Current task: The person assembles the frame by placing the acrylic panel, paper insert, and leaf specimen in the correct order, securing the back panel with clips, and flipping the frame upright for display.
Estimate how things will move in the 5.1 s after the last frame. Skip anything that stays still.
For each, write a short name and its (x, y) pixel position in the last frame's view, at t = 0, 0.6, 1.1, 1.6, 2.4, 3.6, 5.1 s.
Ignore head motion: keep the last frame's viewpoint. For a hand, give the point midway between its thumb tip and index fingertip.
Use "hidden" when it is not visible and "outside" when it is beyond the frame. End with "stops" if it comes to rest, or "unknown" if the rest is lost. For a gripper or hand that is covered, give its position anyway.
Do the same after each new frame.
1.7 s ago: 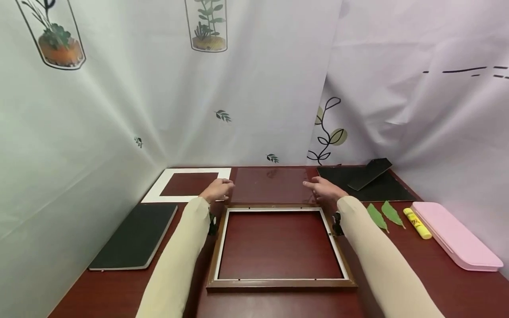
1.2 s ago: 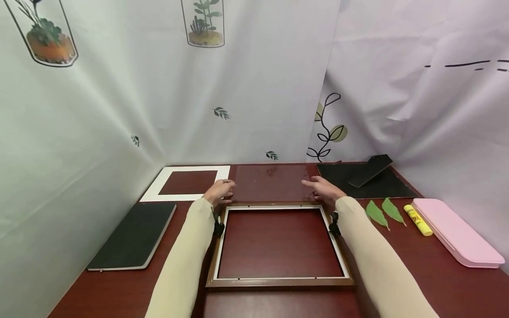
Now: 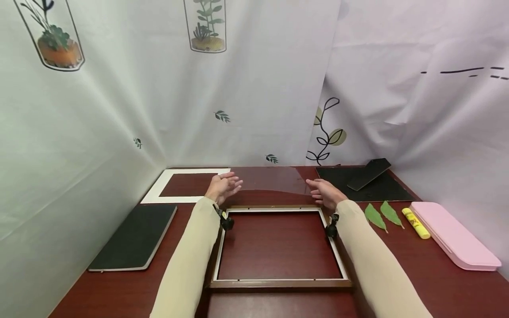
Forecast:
clear acrylic panel: (269, 180) (273, 182) (277, 189) (277, 208) (274, 237) (276, 241) (277, 237)
left hand: (231, 179) (231, 183) (232, 196) (228, 222) (215, 239) stops
right hand: (310, 181) (315, 176) (315, 188) (318, 208) (320, 233) (316, 243) (326, 230)

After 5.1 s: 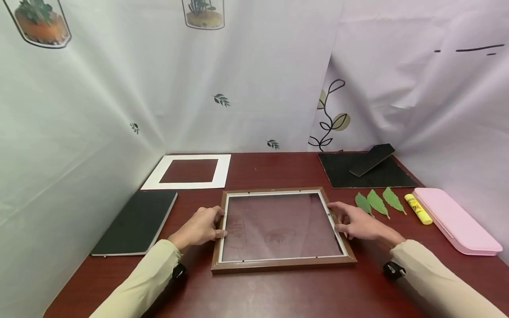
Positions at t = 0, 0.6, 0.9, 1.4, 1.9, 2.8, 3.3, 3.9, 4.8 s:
right hand: (328, 218) (325, 215) (324, 217) (328, 215) (327, 215) (318, 218) (322, 213) (323, 216) (320, 221)

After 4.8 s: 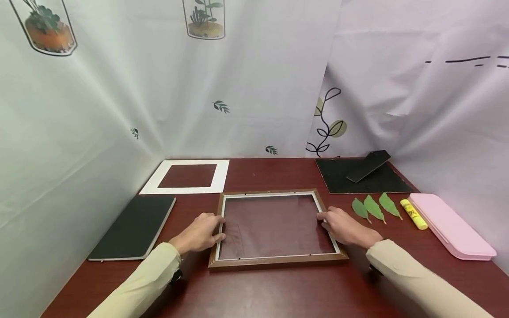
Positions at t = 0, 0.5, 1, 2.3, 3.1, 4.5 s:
clear acrylic panel: (274, 225) (278, 226) (273, 226) (274, 210) stops
white paper mat insert: (188, 176) (188, 176) (188, 176) (191, 174) (241, 174) (273, 221)
left hand: (219, 233) (219, 232) (212, 218) (204, 183) (265, 192) (216, 228)
right hand: (318, 225) (320, 218) (315, 215) (291, 195) (284, 171) (312, 215)

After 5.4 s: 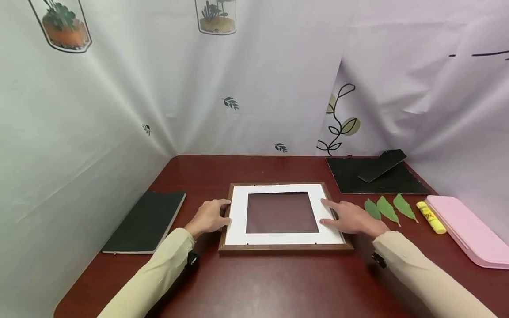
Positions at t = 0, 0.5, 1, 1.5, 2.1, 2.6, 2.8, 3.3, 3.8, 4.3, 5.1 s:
small dark green leaf: (372, 208) (372, 208) (372, 208) (372, 208) (372, 208) (372, 208) (372, 208) (372, 208) (371, 208) (334, 199) (270, 201)
left hand: (225, 213) (234, 211) (240, 217) (237, 215) (233, 213) stops
right hand: (319, 214) (316, 202) (316, 202) (314, 205) (316, 204) (316, 202) (323, 202) (374, 220) (378, 218) (343, 205) (279, 200)

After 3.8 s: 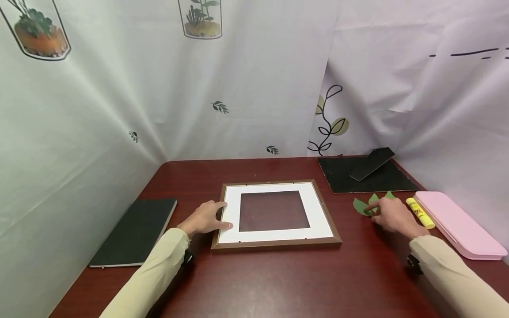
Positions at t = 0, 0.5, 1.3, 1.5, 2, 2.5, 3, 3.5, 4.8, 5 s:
small dark green leaf: (362, 207) (326, 199) (262, 204) (257, 203) stops
light green leaf: (375, 201) (375, 201) (375, 201) (375, 201) (375, 201) (376, 203) (376, 206) (369, 205) (270, 215) (263, 216)
right hand: (369, 216) (335, 205) (271, 203) (265, 201) (272, 196) (346, 206) (380, 216) (382, 214) (279, 216) (271, 216)

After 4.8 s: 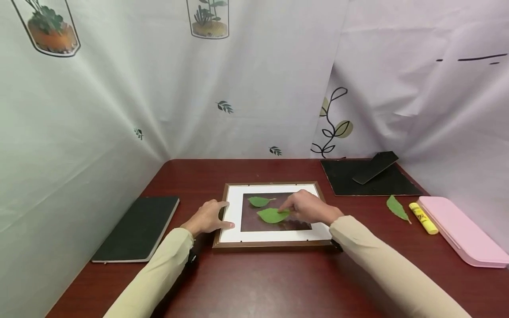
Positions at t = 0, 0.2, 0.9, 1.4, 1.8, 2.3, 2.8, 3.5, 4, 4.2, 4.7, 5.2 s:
light green leaf: (397, 208) (397, 208) (397, 208) (397, 208) (396, 205) (395, 203) (398, 207) (383, 210) (369, 204) (351, 203) (310, 204) (298, 204)
right hand: (281, 217) (273, 217) (282, 210) (334, 207) (373, 210) (400, 212) (402, 214) (396, 223) (385, 215) (368, 211) (324, 208) (302, 214)

